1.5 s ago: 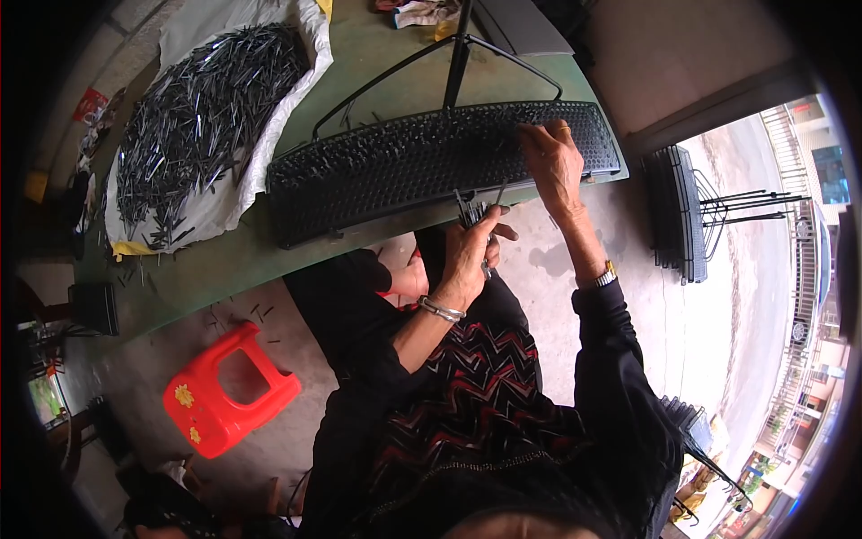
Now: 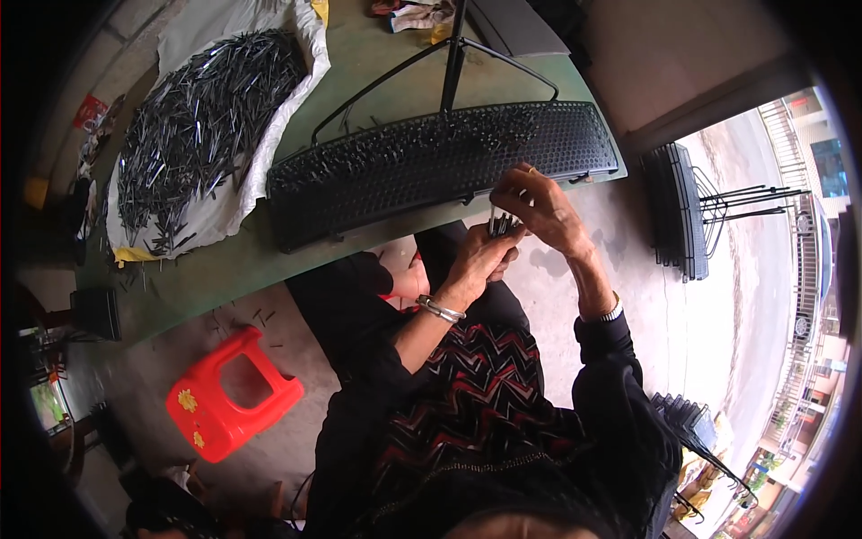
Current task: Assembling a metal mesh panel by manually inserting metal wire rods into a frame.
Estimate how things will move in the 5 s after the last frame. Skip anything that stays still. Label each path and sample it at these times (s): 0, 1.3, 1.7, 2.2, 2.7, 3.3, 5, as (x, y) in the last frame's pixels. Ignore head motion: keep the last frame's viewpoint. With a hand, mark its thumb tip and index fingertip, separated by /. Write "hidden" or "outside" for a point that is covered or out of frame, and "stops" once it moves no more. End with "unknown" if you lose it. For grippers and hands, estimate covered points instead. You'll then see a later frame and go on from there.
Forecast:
bundle of thin metal rods: (501, 226) (475, 215) (472, 213) (469, 217) (467, 215) (452, 216) (452, 213)
left hand: (524, 226)/(524, 238) (497, 206)/(502, 210) (488, 205)/(493, 206) (496, 209)/(497, 209) (484, 204)/(491, 203) (476, 207)/(480, 206) (464, 202)/(475, 205)
right hand: (498, 198)/(498, 192) (538, 162)/(537, 162) (532, 144)/(530, 140) (507, 192)/(505, 189) (532, 139)/(532, 137) (490, 193)/(491, 192) (490, 142)/(491, 136)

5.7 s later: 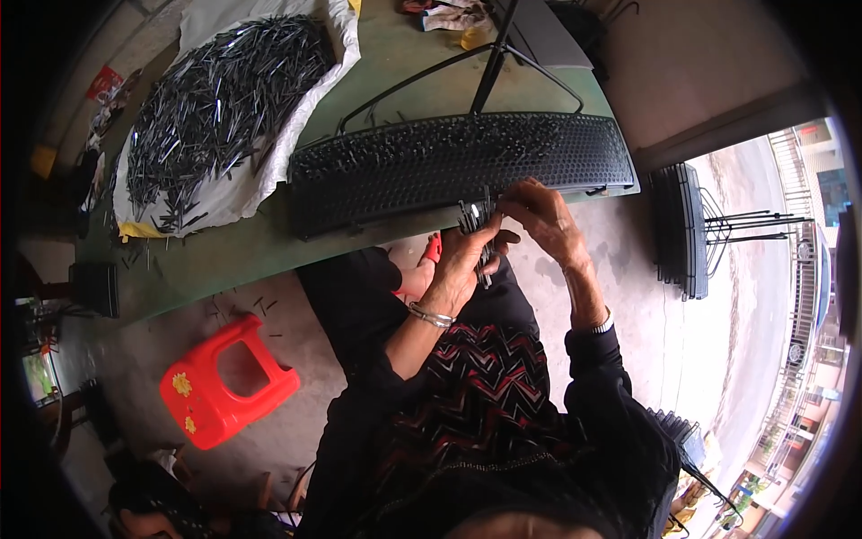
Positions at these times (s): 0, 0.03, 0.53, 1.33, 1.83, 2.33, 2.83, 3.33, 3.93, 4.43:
left hand: (498, 210)/(502, 216) (499, 211)/(503, 216) (505, 219)/(504, 227) (478, 201)/(492, 201) (479, 204)/(491, 209) (483, 203)/(493, 210) (481, 203)/(491, 211) (492, 210)/(499, 215) (494, 211)/(502, 221) (483, 208)/(491, 221)
right hand: (506, 207)/(504, 204) (507, 207)/(505, 204) (507, 208)/(506, 209) (524, 143)/(524, 141) (505, 141)/(507, 137) (497, 139)/(499, 137) (505, 154)/(509, 146) (501, 207)/(499, 202) (507, 199)/(504, 195) (521, 191)/(518, 192)

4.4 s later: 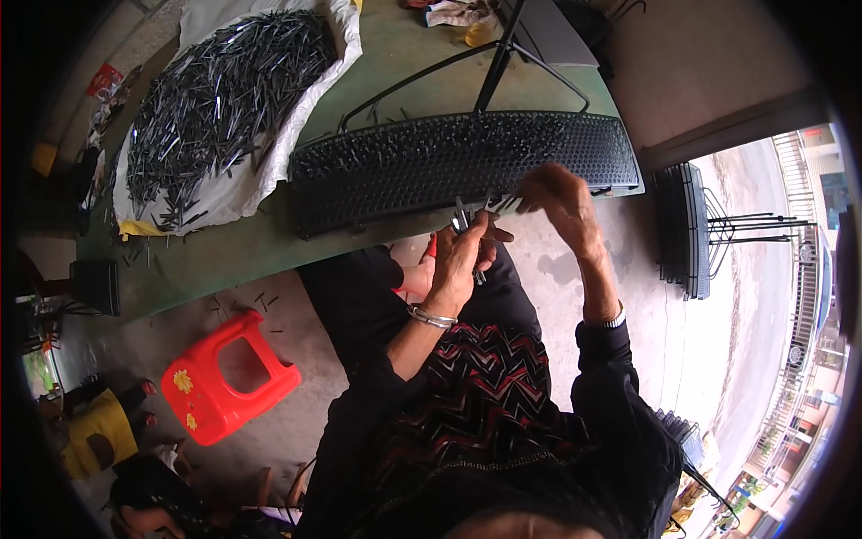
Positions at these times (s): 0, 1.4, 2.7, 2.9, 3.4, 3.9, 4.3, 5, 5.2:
left hand: (487, 207)/(495, 220) (491, 211)/(503, 220) (484, 207)/(493, 208) (487, 207)/(494, 207) (476, 203)/(487, 207) (485, 206)/(493, 204) (483, 201)/(492, 201) (486, 200)/(500, 203) (488, 206)/(501, 208)
right hand: (526, 191)/(523, 191) (522, 159)/(522, 143) (501, 161)/(498, 153) (500, 193)/(494, 188) (517, 142)/(519, 140) (498, 172)/(499, 161) (517, 174)/(515, 171) (510, 156)/(510, 149) (510, 170)/(510, 161)

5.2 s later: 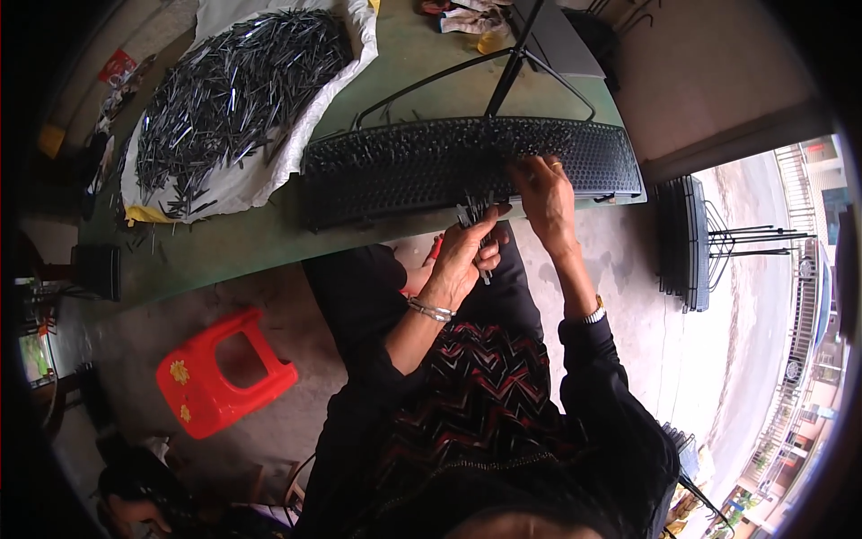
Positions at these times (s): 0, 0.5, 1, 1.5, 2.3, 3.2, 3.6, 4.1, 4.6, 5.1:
bundle of thin metal rods: (474, 216) (471, 215) (462, 205) (444, 194) (397, 206) (387, 229) (399, 228) (262, 250) (286, 233) (305, 228)
black mesh panel with hanger frame: (467, 164) (467, 164) (467, 164) (467, 164) (467, 164) (467, 164) (467, 164) (472, 158) (472, 160) (484, 157)
left hand: (494, 208)/(506, 212) (485, 200)/(503, 209) (478, 199)/(493, 208) (444, 159)/(462, 160) (422, 196)/(435, 208) (402, 209)/(417, 216) (410, 215)/(427, 210) (271, 237)/(274, 230) (285, 216)/(293, 220) (307, 216)/(314, 218)
right hand: (516, 175)/(516, 166) (524, 146)/(525, 144) (499, 153)/(500, 148) (513, 156)/(489, 146) (491, 202)/(463, 209) (421, 209)/(412, 191) (431, 263)/(423, 243) (434, 193)/(407, 212) (433, 193)/(407, 205) (456, 190)/(427, 209)

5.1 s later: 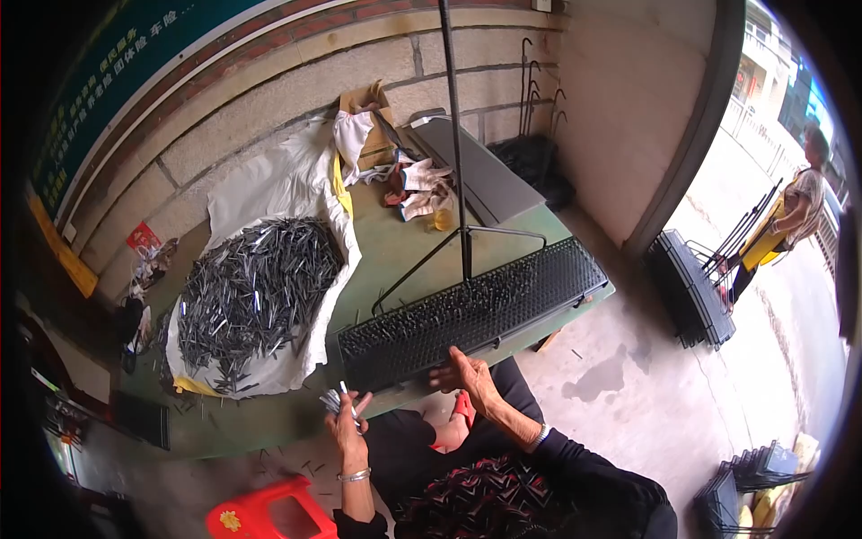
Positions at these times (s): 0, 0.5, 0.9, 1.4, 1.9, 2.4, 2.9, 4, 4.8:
bundle of thin metal rods: (339, 403) (440, 367) (459, 380) (452, 379) (448, 370) (456, 366) (459, 366) (470, 366) (482, 361)
left hand: (339, 393)/(345, 394) (452, 364)/(465, 372) (474, 374)/(485, 390) (468, 373)/(478, 382) (461, 359)/(476, 370) (464, 357)/(478, 361) (471, 356)/(489, 362) (482, 356)/(504, 363) (494, 354)/(516, 370)
right hand: (455, 347)/(437, 370) (468, 358)/(467, 361) (478, 367)/(477, 369) (477, 357)/(480, 364) (499, 331)/(497, 331) (494, 292)/(492, 289) (488, 295)/(486, 291) (488, 316)/(489, 307) (496, 293)/(498, 289)

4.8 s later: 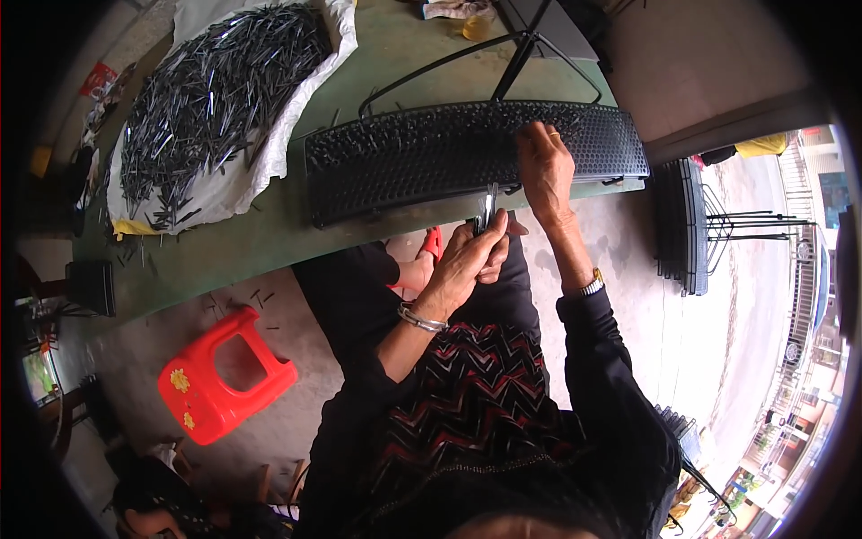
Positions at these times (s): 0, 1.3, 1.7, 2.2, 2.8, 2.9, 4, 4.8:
bundle of thin metal rods: (485, 213) (467, 216) (460, 213) (463, 207) (473, 222) (468, 219) (454, 222) (460, 203)
left hand: (503, 210)/(521, 238) (488, 199)/(496, 205) (472, 197)/(487, 204) (480, 204)/(498, 217) (497, 219)/(514, 234) (491, 213)/(509, 226) (459, 194)/(478, 200) (480, 195)/(494, 201)
right hand: (522, 135)/(526, 132) (540, 135)/(540, 134) (537, 136)/(535, 133) (525, 152)/(530, 140) (501, 195)/(500, 198) (510, 183)/(508, 186) (512, 119)/(514, 118) (500, 136)/(499, 127)

